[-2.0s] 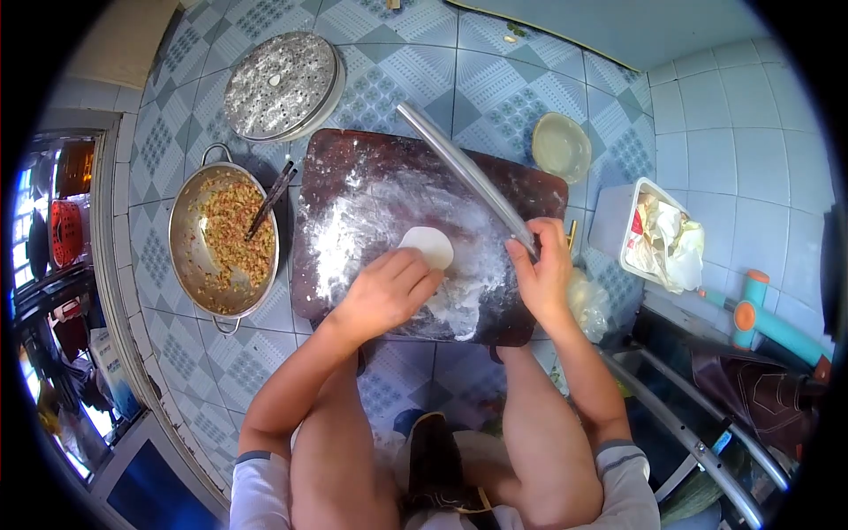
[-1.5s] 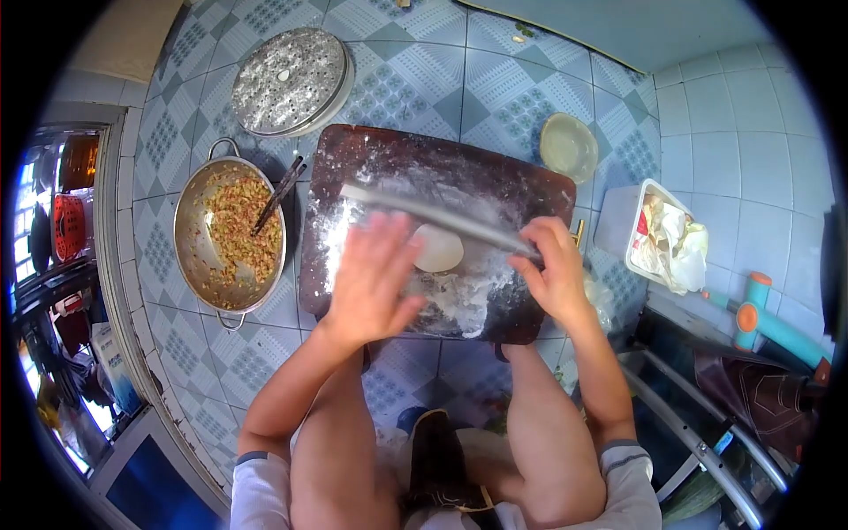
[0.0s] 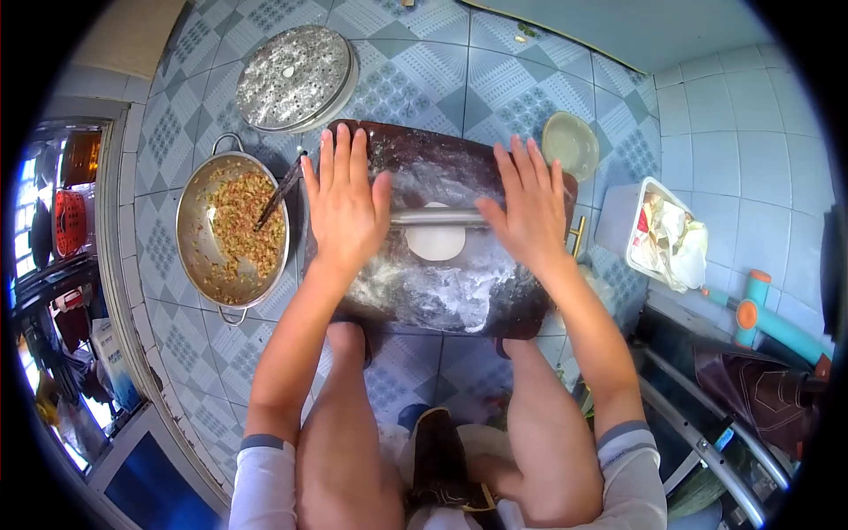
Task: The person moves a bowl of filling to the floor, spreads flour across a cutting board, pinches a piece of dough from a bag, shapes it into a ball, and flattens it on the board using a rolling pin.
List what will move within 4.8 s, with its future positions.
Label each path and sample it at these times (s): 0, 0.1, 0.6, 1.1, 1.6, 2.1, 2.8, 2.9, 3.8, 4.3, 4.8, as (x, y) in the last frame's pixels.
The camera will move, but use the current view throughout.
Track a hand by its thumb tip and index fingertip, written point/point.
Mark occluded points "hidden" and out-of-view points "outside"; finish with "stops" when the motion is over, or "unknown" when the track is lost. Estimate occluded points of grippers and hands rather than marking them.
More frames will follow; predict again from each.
metal rolling pin: (439, 216) (439, 226) (444, 236) (445, 234) (449, 259) (452, 266) (449, 235) (453, 254) (486, 148) stops
flat round piece of dough: (435, 233) (435, 233) (435, 233) (435, 233) (435, 233) (435, 233) (435, 233) (435, 233) (439, 231) (443, 231) (415, 179)
left hand: (379, 183)/(360, 138) (380, 194)/(359, 148) (383, 202)/(362, 158) (385, 200)/(358, 159) (390, 246)/(374, 191) (393, 257)/(382, 206) (384, 222)/(368, 173) (389, 246)/(371, 195) (425, 214)/(424, 193) (432, 210)/(425, 204) (407, 196)/(407, 175)
right hand: (475, 210)/(501, 151) (477, 219)/(503, 160) (480, 228)/(506, 169) unknown

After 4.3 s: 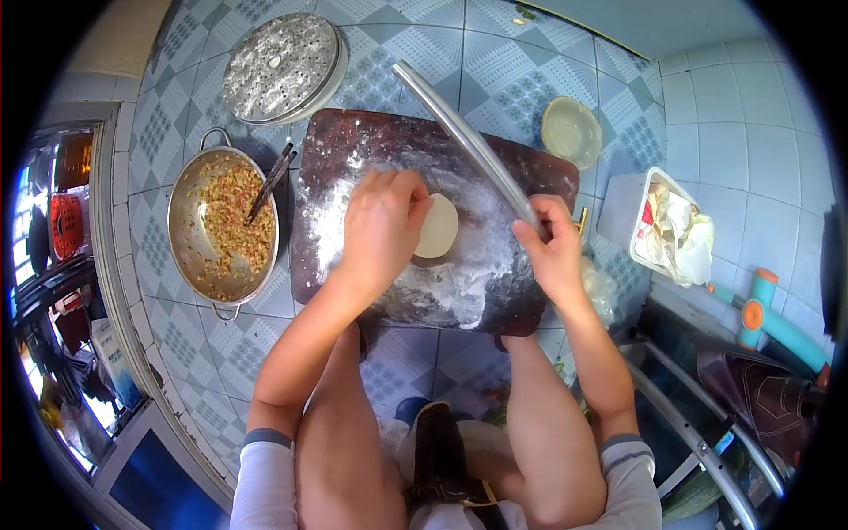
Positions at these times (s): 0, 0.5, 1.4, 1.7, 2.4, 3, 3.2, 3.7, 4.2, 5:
metal rolling pin: (476, 143) (478, 141) (479, 140) (480, 138) (440, 174) (445, 198) (444, 210) (448, 221) (449, 177) (492, 129)
flat round piece of dough: (433, 225) (400, 172) (424, 188) (429, 188) (430, 194) (430, 194) (430, 194) (430, 194) (430, 194) (437, 197)
left hand: (422, 202)/(415, 196) (392, 189)/(391, 167) (475, 256)/(459, 180) (475, 265)/(465, 191) (385, 160)/(369, 107) (383, 203)/(374, 150) (386, 221)/(373, 161) (382, 236)/(370, 177) (395, 169)/(379, 123) (414, 174)/(405, 166)
right hand: (511, 225)/(524, 209) (512, 223)/(526, 208) (512, 221)/(526, 208) (512, 221)/(526, 207) (490, 196)/(500, 161) (476, 244)/(490, 173) (472, 257)/(487, 187) (468, 270)/(491, 203) (479, 181)/(502, 134) (524, 200)/(543, 190)

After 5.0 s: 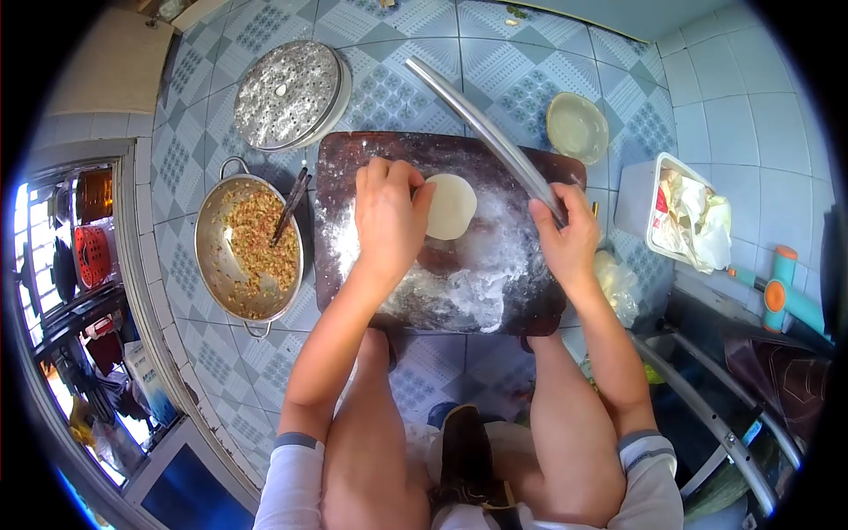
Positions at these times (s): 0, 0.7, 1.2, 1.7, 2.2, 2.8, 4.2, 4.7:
metal rolling pin: (493, 135) (492, 134) (493, 132) (434, 228) (446, 227) (449, 203) (492, 146) (495, 142)
flat round piece of dough: (447, 207) (380, 202) (411, 238) (438, 233) (438, 233) (438, 233) (440, 214) (447, 221)
left hand: (423, 187)/(413, 180) (392, 232)/(394, 230) (459, 290)/(424, 219) (421, 265)/(383, 208) (394, 202)/(366, 153) (389, 164)/(355, 127) (507, 277)/(484, 198) (426, 216)/(420, 197)
right hand: (531, 202)/(549, 190) (532, 203)/(551, 191) (530, 200)/(548, 191) (509, 253)/(520, 229) (505, 224)/(516, 169) (501, 179)/(525, 127) (542, 210)/(560, 193) (541, 207)/(560, 192)

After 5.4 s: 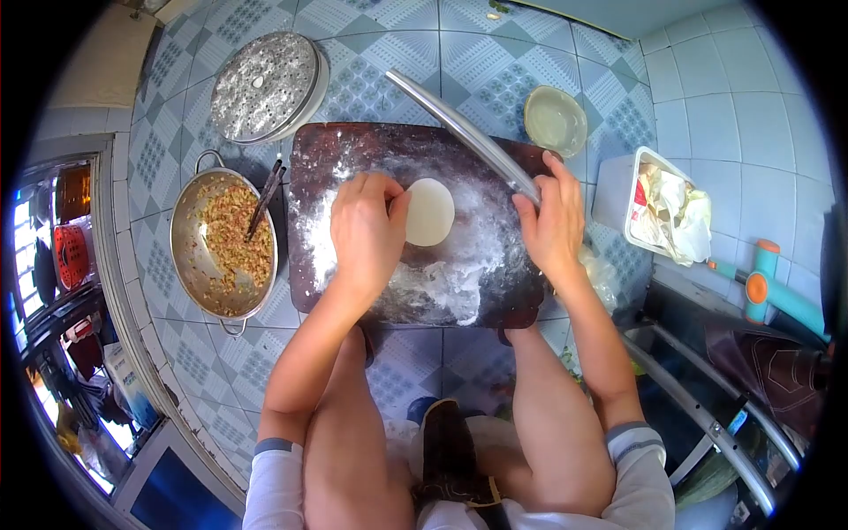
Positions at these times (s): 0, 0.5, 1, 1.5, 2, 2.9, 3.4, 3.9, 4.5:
metal rolling pin: (472, 135) (469, 134) (468, 134) (425, 190) (404, 209) (411, 218) (413, 220) (413, 202) (410, 206)
flat round piece of dough: (425, 212) (369, 165) (438, 231) (403, 211) stops
left hand: (404, 198)/(394, 198) (387, 200)/(393, 184) (467, 275)/(445, 198) (337, 206)/(296, 156) (348, 190)/(323, 148) (364, 202)/(327, 153) (364, 220)/(334, 170) (367, 205)/(340, 156) (366, 232)/(332, 177)
right hand: (516, 199)/(538, 182) (516, 199)/(537, 183) (515, 200)/(536, 183) (501, 230)/(513, 204) (462, 222)/(471, 165) unknown

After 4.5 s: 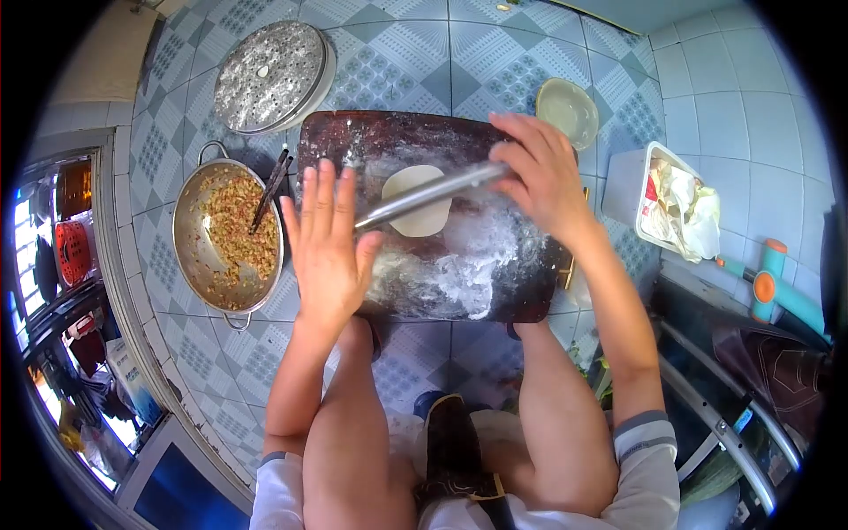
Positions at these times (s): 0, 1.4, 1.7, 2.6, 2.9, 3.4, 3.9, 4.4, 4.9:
metal rolling pin: (424, 196) (421, 202) (416, 181) (452, 106) (434, 131) (436, 200) (437, 218) (441, 219) (431, 207)
flat round piece of dough: (416, 200) (416, 200) (416, 200) (430, 195) (435, 202) stops
left hand: (378, 223)/(342, 166) (381, 215)/(343, 157) (357, 167)/(324, 120) (484, 246)/(449, 169) (467, 285)/(472, 201) (389, 206)/(363, 143) (392, 217)/(370, 154) (393, 219)/(366, 159) (364, 194)/(339, 140)
right hand: (495, 183)/(500, 156) (494, 196)/(498, 164) (466, 178)/(475, 112) (525, 159)/(544, 141) (516, 168)/(535, 144) (495, 203)/(500, 153) (500, 222)/(507, 181) (495, 224)/(501, 182) (487, 212)/(495, 174)

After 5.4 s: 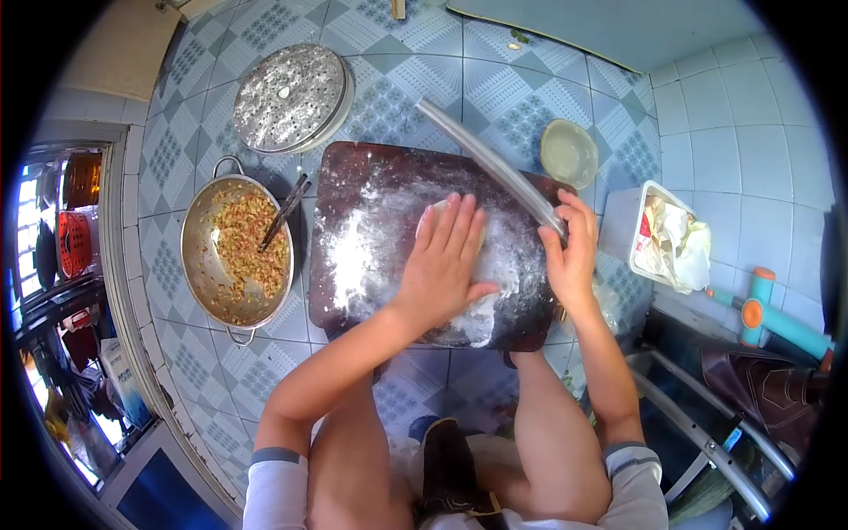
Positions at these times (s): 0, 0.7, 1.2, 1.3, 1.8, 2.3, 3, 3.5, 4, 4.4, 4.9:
metal rolling pin: (497, 164) (475, 221) (458, 264) (454, 253) (446, 232) (508, 151) (502, 160) (499, 160) (486, 176) (456, 250) (451, 245)
flat round piece of dough: (450, 232) (451, 240) (450, 232) (450, 232) (450, 232) (453, 227) (454, 234) (406, 215) (454, 243) stops
left hand: (494, 286)/(475, 211) (457, 357)/(469, 282) (411, 278)/(394, 223) (402, 258)/(381, 204) (378, 211)/(351, 164) (433, 206)/(425, 186) (429, 212)/(425, 207) (430, 238)/(426, 227) (475, 300)/(462, 233) (399, 257)/(392, 208) (399, 245)/(394, 197)

